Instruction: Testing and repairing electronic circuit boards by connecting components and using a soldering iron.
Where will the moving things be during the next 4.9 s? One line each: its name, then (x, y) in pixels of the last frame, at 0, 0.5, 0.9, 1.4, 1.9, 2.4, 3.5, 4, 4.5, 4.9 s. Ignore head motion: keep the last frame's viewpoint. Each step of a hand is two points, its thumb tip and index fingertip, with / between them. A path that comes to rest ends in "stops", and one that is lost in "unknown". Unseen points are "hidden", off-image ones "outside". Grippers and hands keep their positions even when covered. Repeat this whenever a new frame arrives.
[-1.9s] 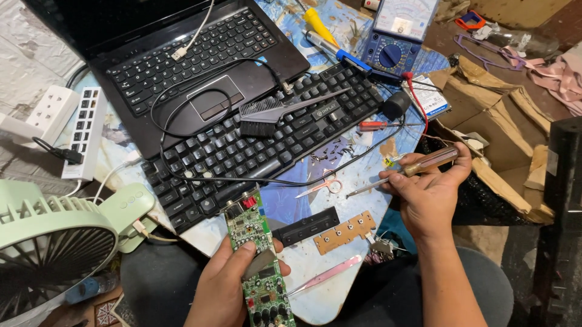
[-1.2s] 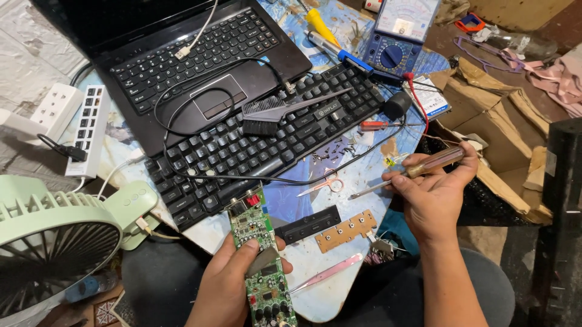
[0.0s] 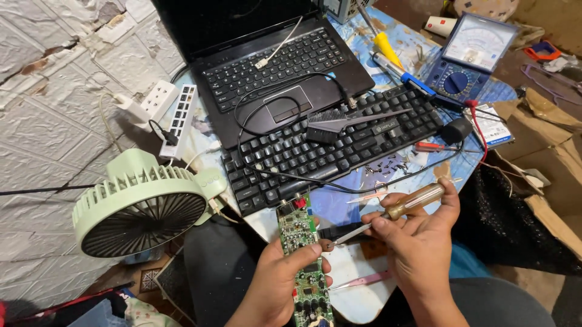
screwdriver with translucent amber handle: (393, 213) (393, 216) (398, 215) (395, 213) (409, 213) (385, 243) (380, 240) (356, 253) (343, 247) (343, 235)
left hand: (317, 243)/(316, 225) (324, 246)/(318, 227) (325, 246)/(319, 228) (326, 250)/(320, 231) (327, 250)/(322, 237) (328, 247)/(324, 234) (331, 246)/(325, 234) (334, 243)/(326, 233) (332, 242)/(327, 233) (328, 237)/(322, 230)
right hand: (380, 221)/(437, 181) (379, 223)/(439, 186) (381, 223)/(447, 183) (378, 229)/(449, 167) (401, 221)/(469, 182) (368, 246)/(455, 243) (363, 243)/(453, 242) (371, 283)/(418, 261) (367, 284)/(388, 247) (378, 263)/(362, 224)

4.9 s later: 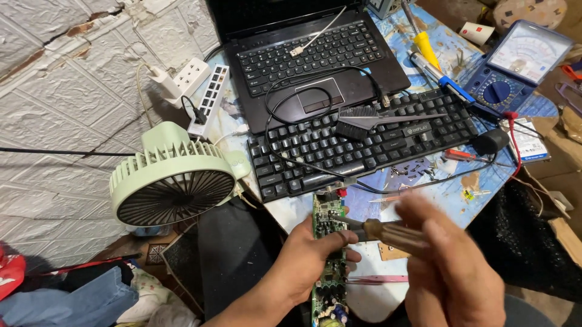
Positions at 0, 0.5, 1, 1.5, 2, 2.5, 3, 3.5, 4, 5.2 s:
right hand: (414, 263)/(401, 222) (413, 256)/(418, 223) (396, 257)/(413, 222) (419, 257)/(412, 214) (411, 269)/(411, 220) (399, 269)/(419, 226) (418, 262)/(420, 223) (408, 259)/(414, 219) (402, 241)/(401, 222) (391, 243)/(423, 230)

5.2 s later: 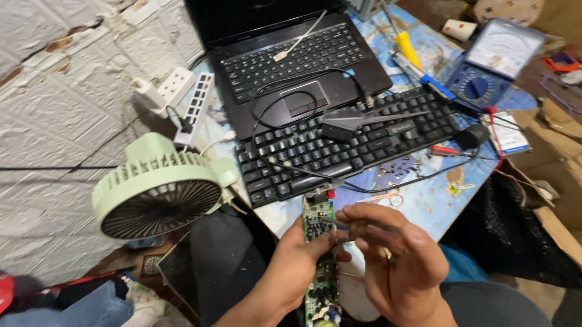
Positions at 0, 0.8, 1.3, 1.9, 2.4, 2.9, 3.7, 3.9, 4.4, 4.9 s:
long green circuit board: (324, 269) (326, 285) (323, 285) (331, 298) (331, 297) (317, 284) (319, 282) (319, 281) (320, 278) (321, 268)
screwdriver with translucent amber handle: (366, 232) (508, 194) (493, 181) (482, 175) (478, 176) (444, 225) (420, 238) (428, 253) (426, 255) (430, 268)
pink tweezers: (379, 288) (379, 288) (379, 288) (379, 288) (398, 294) (390, 298) stops
left hand: (339, 230)/(336, 217) (331, 247)/(325, 229) (330, 248)/(326, 234) (336, 264)/(328, 245) (336, 268)/(328, 245) (334, 256)/(329, 236) (336, 255)/(331, 237) (336, 254)/(332, 236) (335, 253)/(329, 239) (312, 245)/(337, 245)
right hand: (379, 242)/(407, 228) (522, 190)/outside (500, 177)/(564, 173) (493, 172)/(552, 169) (492, 175)/(552, 171) (469, 216)/(509, 196) (440, 236)/(477, 211) (441, 263)/(498, 245) (439, 263)/(500, 251) (440, 271)/(508, 256)

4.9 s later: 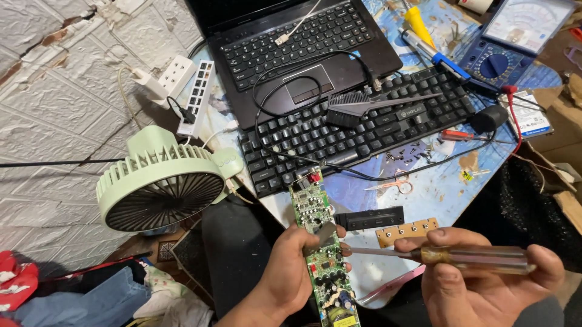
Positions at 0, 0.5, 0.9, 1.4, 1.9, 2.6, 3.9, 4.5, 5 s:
screwdriver with translucent amber handle: (435, 256) (418, 264) (396, 264) (381, 288) (375, 291) (368, 279) (360, 281) stops
left hand: (316, 232)/(340, 232) (312, 219)/(344, 229) stops
right hand: (445, 259)/(518, 245) (433, 276)/(501, 258) (408, 274)/(471, 257) (436, 308)/(387, 269) (376, 298)/(381, 272) (416, 293)/(383, 265) (398, 307)/(376, 273) (400, 306)/(379, 266) (389, 309)/(382, 274)

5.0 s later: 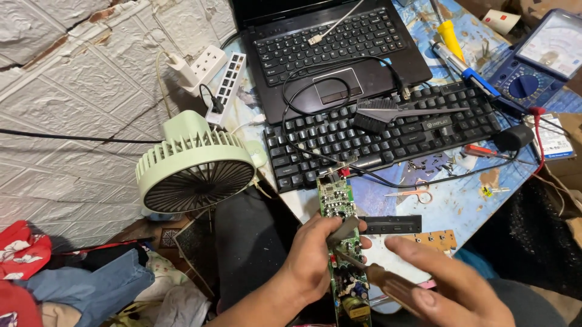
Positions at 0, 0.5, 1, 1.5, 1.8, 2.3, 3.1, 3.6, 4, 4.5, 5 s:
long green circuit board: (345, 251) (345, 251) (343, 251) (343, 250) (345, 250) (347, 251) (351, 250) (352, 249) (352, 249) (354, 249) (352, 238)
screwdriver with translucent amber handle: (382, 278) (382, 282) (378, 279) (380, 278) (382, 280) (392, 284) (392, 279) (395, 274) (395, 289) (393, 281) (464, 253)
left hand: (337, 217)/(363, 223) (338, 217)/(363, 226) (338, 216)/(358, 220) (321, 203)/(338, 199) (325, 203)/(343, 209) (327, 202)/(347, 213) (333, 202)/(341, 212) (335, 199)/(353, 210) (335, 201)/(344, 210) (337, 199)/(355, 208) (327, 183)/(357, 185)
right hand: (411, 310)/(404, 275) (408, 315)/(400, 275) (410, 308)/(384, 264) (406, 310)/(391, 258) (412, 298)/(373, 263) (425, 286)/(373, 265) (439, 283)/(375, 255) (460, 274)/(379, 257) (450, 302)/(375, 254) (447, 289)/(373, 256) (427, 270)/(428, 262)

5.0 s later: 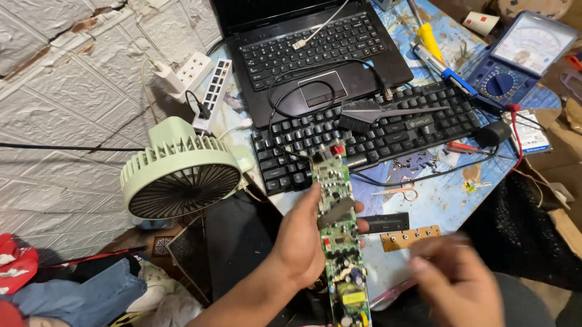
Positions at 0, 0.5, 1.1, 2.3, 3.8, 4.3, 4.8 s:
long green circuit board: (341, 236) (355, 216) (369, 202) (369, 199) (377, 198) (370, 195) (357, 176)
screwdriver with translucent amber handle: (450, 247) (415, 271) (424, 273) (419, 275) (424, 282) (423, 276) (413, 279)
left hand: (316, 184)/(345, 185) (329, 162)/(378, 181) (335, 169)/(365, 145) (332, 203)/(399, 216) (343, 208)/(412, 217) (357, 211)/(401, 212) (340, 205)/(394, 205)
right hand: (415, 266)/(416, 257) (391, 273)/(420, 282) (396, 270)/(409, 261) (389, 270)/(402, 263) (394, 278)/(405, 270) (391, 271)/(401, 269) (390, 282)/(416, 292)

